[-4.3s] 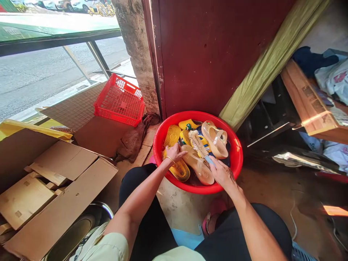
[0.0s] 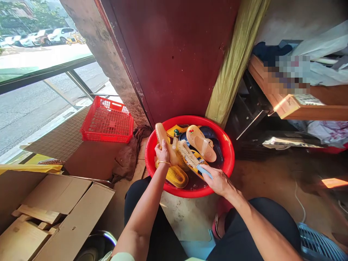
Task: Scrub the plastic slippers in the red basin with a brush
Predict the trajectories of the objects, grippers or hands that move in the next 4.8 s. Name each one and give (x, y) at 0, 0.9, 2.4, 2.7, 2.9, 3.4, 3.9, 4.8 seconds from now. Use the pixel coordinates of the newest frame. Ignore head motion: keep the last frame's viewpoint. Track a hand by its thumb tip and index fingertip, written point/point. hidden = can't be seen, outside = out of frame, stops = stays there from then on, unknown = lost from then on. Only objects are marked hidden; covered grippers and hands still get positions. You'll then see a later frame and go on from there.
scrub brush with blue handle: (193, 161) (198, 158) (256, 126) (232, 135) (228, 132) (183, 168) (188, 166) (190, 162)
beige sandal with strap: (165, 144) (164, 146) (225, 129) (218, 140) stops
yellow and navy cartoon slipper: (175, 175) (175, 175) (174, 172) (177, 173) (180, 171) (180, 173) (168, 153) (175, 156)
left hand: (163, 141)/(162, 144) (156, 140)/(170, 137) (169, 154)/(164, 155) (174, 158)/(169, 155) (174, 153)/(171, 151) (178, 158)/(175, 155) (158, 143)/(156, 145) (165, 148)/(162, 142)
right hand: (205, 175)/(198, 167) (207, 176)/(202, 166) (233, 147)/(235, 148) (228, 153)/(230, 153) (224, 153)/(225, 150) (193, 181)/(188, 168) (199, 184)/(194, 172) (201, 178)/(196, 164)

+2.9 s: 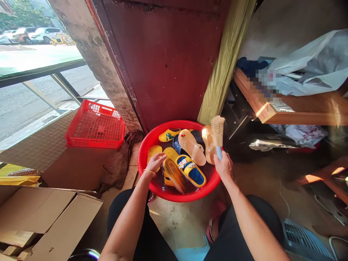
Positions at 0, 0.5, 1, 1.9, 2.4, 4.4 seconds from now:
scrub brush with blue handle: (218, 136) (176, 172) (182, 170) (184, 165) (181, 177) (186, 168)
yellow and navy cartoon slipper: (174, 175) (173, 177) (161, 157) (169, 160) (167, 163) hidden
left hand: (168, 157)/(165, 155) (172, 162)/(169, 160) (151, 148)/(150, 150) (159, 152)/(156, 146) (164, 156)/(161, 152) unknown
right hand: (215, 155)/(216, 153) (187, 184)/(181, 172) (193, 187)/(187, 175) (194, 180)/(189, 168) (196, 191)/(188, 184) (195, 178)/(189, 168)

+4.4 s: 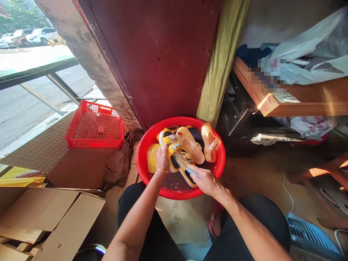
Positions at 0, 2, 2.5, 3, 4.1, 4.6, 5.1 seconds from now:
scrub brush with blue handle: (185, 166) (183, 148) (173, 153) (175, 154) (172, 176) (168, 175) (172, 164)
small yellow and teal slipper: hidden (170, 153) (164, 159) (166, 162) (164, 153) (164, 156) (166, 158)
right hand: (194, 176)/(187, 166) (191, 164)/(188, 156) (183, 168)/(180, 159) (184, 172)/(180, 163) (182, 189)/(178, 186) (176, 186)/(173, 186) (175, 174)/(173, 173)

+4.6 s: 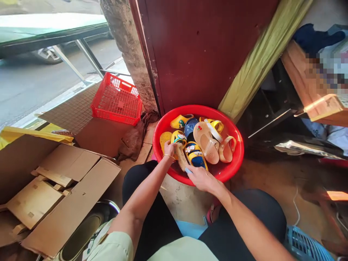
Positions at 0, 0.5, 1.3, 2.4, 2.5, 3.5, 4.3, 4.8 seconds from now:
scrub brush with blue handle: (182, 159) (187, 150) (186, 155) (197, 146) (196, 155) (238, 150) (192, 137) (201, 135)
small yellow and teal slipper: (178, 141) (180, 143) hidden (180, 138) (182, 130) (227, 133) stops
plain yellow slipper: (165, 140) (165, 140) (165, 140) (165, 140) (165, 140) (174, 147) (181, 147) (184, 146)
right hand: (189, 171)/(185, 171) (189, 160)/(186, 159) (198, 173)/(192, 163) (206, 165)/(203, 153) (205, 172)/(200, 161) (250, 165)/(245, 160) (197, 154)/(195, 146) (203, 154)/(203, 144)

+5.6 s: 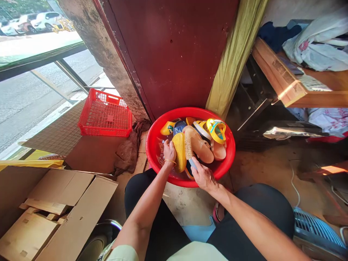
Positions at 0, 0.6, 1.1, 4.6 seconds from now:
scrub brush with blue handle: (189, 149) (184, 139) (193, 136) (185, 155)
left hand: (172, 142)/(172, 139) (178, 143)/(178, 140) (179, 144)/(182, 141) unknown
right hand: (193, 169)/(191, 158) (191, 161)/(188, 150) (197, 155)/(195, 145) (188, 163)/(183, 154)

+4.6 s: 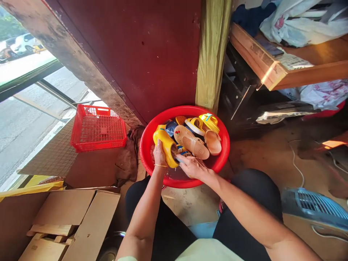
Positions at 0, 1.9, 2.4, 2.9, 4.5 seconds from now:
scrub brush with blue handle: (179, 156) (187, 150) (214, 128) (217, 139) (177, 155)
yellow and navy cartoon slipper: (184, 153) (184, 153) (184, 153) (183, 161) (167, 156)
plain yellow slipper: hidden (163, 132) (199, 109) (199, 131) (198, 132)
right hand: (182, 164)/(176, 155) (197, 159)/(191, 151) (223, 139)/(223, 131) (227, 146)/(228, 143) (190, 168)/(185, 163)

